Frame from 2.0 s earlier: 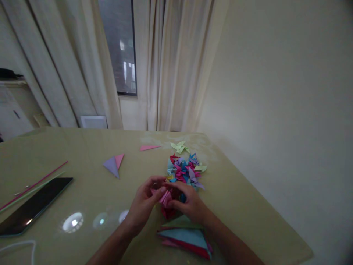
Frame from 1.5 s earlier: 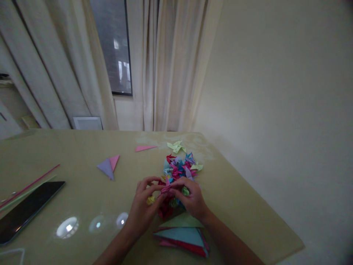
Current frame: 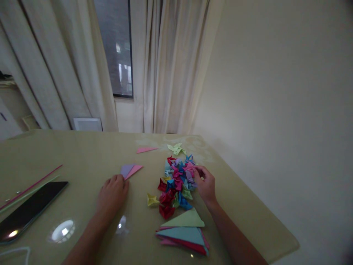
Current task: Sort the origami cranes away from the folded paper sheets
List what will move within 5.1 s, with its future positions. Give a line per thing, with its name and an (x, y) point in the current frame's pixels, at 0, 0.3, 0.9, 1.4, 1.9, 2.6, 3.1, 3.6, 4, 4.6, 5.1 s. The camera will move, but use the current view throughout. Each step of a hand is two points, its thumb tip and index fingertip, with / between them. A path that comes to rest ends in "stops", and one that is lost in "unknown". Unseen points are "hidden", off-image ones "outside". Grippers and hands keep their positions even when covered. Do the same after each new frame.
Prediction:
pink origami crane: (190, 169) (189, 166) (184, 165) stops
purple folded paper: (126, 171) (135, 173) (136, 173) (136, 173) (135, 172) (173, 191) (175, 191) (174, 189) (174, 191) stops
pink folded paper: (135, 170) (143, 173) (143, 173) (142, 173) (140, 174) (136, 176) stops
left hand: (126, 181)/(123, 184) (125, 184)/(131, 180) (130, 181)/(129, 180) (127, 181)/(126, 183) (122, 184)/(126, 183) (166, 199)/(167, 195) (166, 201)/(168, 194) (163, 200)/(163, 193) (166, 202)/(166, 194) (169, 204)/(167, 196) (167, 204)/(168, 191)
right hand: (194, 168)/(192, 168) (195, 168)/(193, 162) (186, 175)/(183, 172) (189, 177)/(185, 176) (192, 177)/(183, 178) (179, 196)/(176, 187) (182, 196)/(179, 196) (180, 199)/(177, 184) (182, 203)/(179, 189) (176, 210)/(177, 189) (175, 208)/(178, 200)

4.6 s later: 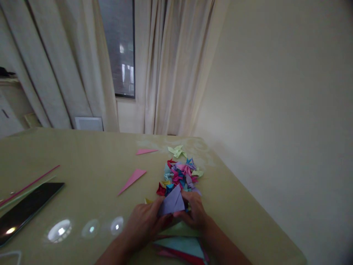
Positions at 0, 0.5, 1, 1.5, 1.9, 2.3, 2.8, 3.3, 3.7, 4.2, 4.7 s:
purple folded paper: (173, 202) (173, 201) (175, 198) (178, 199) (177, 199) (180, 200) (183, 199) (175, 198) (175, 200) (177, 197) (181, 196)
left hand: (168, 211)/(166, 202) (165, 211)/(167, 196) (166, 208)/(168, 188) (169, 216)/(173, 192) (172, 219)/(172, 192) (168, 218)/(171, 193) (166, 214)/(176, 198) (162, 209)/(165, 209) (160, 206)/(167, 206) (160, 208)/(170, 201) (164, 215)/(174, 205)
right hand: (175, 218)/(176, 195) (173, 216)/(177, 207) (171, 211)/(175, 206) (175, 216)/(176, 205) (173, 214)/(177, 204) (178, 212)/(177, 205) (176, 207)/(177, 207) (179, 204)/(175, 195) (182, 201)/(177, 195) (183, 197)/(178, 195) (187, 196)/(182, 197)

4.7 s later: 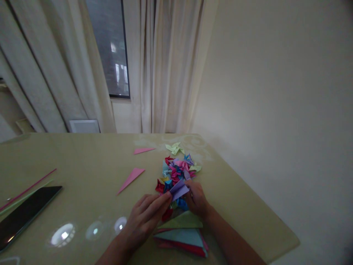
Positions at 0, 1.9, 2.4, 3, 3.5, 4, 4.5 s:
purple folded paper: (179, 190) (179, 208) (181, 201) (179, 194) (186, 209) (187, 228) (182, 226)
pink folded paper: (132, 177) (132, 177) (132, 177) (132, 177) (136, 171) (136, 176) (143, 172)
left hand: (163, 209)/(172, 199) (168, 210)/(171, 198) (164, 206)/(169, 202) (167, 208)/(165, 212) (142, 182)/(140, 180) (126, 182)/(125, 182) (133, 179)/(137, 177)

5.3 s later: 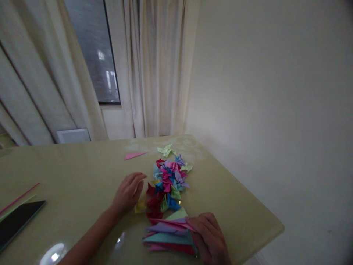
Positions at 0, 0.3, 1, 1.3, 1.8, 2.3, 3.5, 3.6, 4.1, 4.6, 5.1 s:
pink folded paper: (176, 224) (176, 218) (175, 222) (172, 219) (172, 217) (171, 216) hidden hidden hidden hidden hidden
pink folded paper: (133, 155) (139, 154) (138, 170) (119, 175) (125, 187) (142, 199) (176, 222) (176, 221) (180, 226) (181, 227) (181, 230)
stack of colorful folded papers: (172, 238) (172, 238) (172, 238) (172, 238) (172, 238) (172, 238) (180, 240) (179, 240) (179, 244) (180, 238) (180, 237)
left hand: (141, 184)/(146, 179) (138, 162)/(138, 154) (134, 167)/(135, 169) (116, 177)/(120, 180) (126, 187)/(138, 188) (144, 196)/(153, 200) (165, 242)/(177, 223) (163, 239)/(176, 223) outside/(178, 220) (177, 247)/(173, 222) (172, 235)/(174, 227)
right hand: (194, 229)/(186, 222) (193, 226)/(187, 219) (191, 223)/(183, 218) (192, 222)/(183, 214) (191, 222)/(183, 210) (190, 223)/(182, 211) (186, 221)/(184, 220) (187, 220)/(185, 218) (183, 220)/(183, 214) (186, 218)/(185, 215) (184, 229)/(184, 214)

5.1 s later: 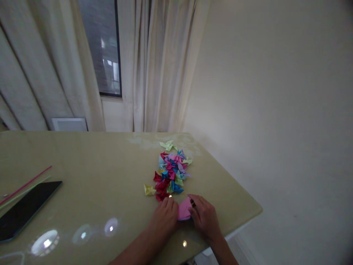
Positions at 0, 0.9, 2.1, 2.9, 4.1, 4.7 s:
purple folded paper: hidden hidden hidden hidden (170, 179) (175, 162)
stack of colorful folded papers: (183, 215) (171, 197) (167, 203) (166, 204) (163, 192) (151, 179)
left hand: (174, 215)/(176, 209) (182, 201)/(177, 198) (178, 204)/(179, 211) unknown
right hand: (189, 207)/(187, 197) (211, 200)/(200, 171) (157, 214)/(160, 187) (161, 217)/(156, 196) (176, 166)/(173, 177) (186, 157)/(186, 167)

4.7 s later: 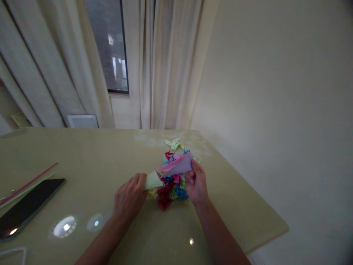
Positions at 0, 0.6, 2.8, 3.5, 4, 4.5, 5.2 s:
purple folded paper: (179, 166) (167, 172) (158, 216) (163, 218) (165, 219) (148, 200) (143, 196)
stack of colorful folded papers: (153, 181) (155, 184) (163, 218) (168, 221) (170, 223) (151, 205) (146, 200)
left hand: (141, 185)/(144, 183) (144, 186)/(148, 173) unknown
right hand: (192, 161)/(192, 171) (176, 168)/(175, 173) (143, 236)/(142, 203) (147, 230)/(145, 206) (148, 231)/(147, 205) (147, 226)/(147, 192) (148, 220)/(147, 188)

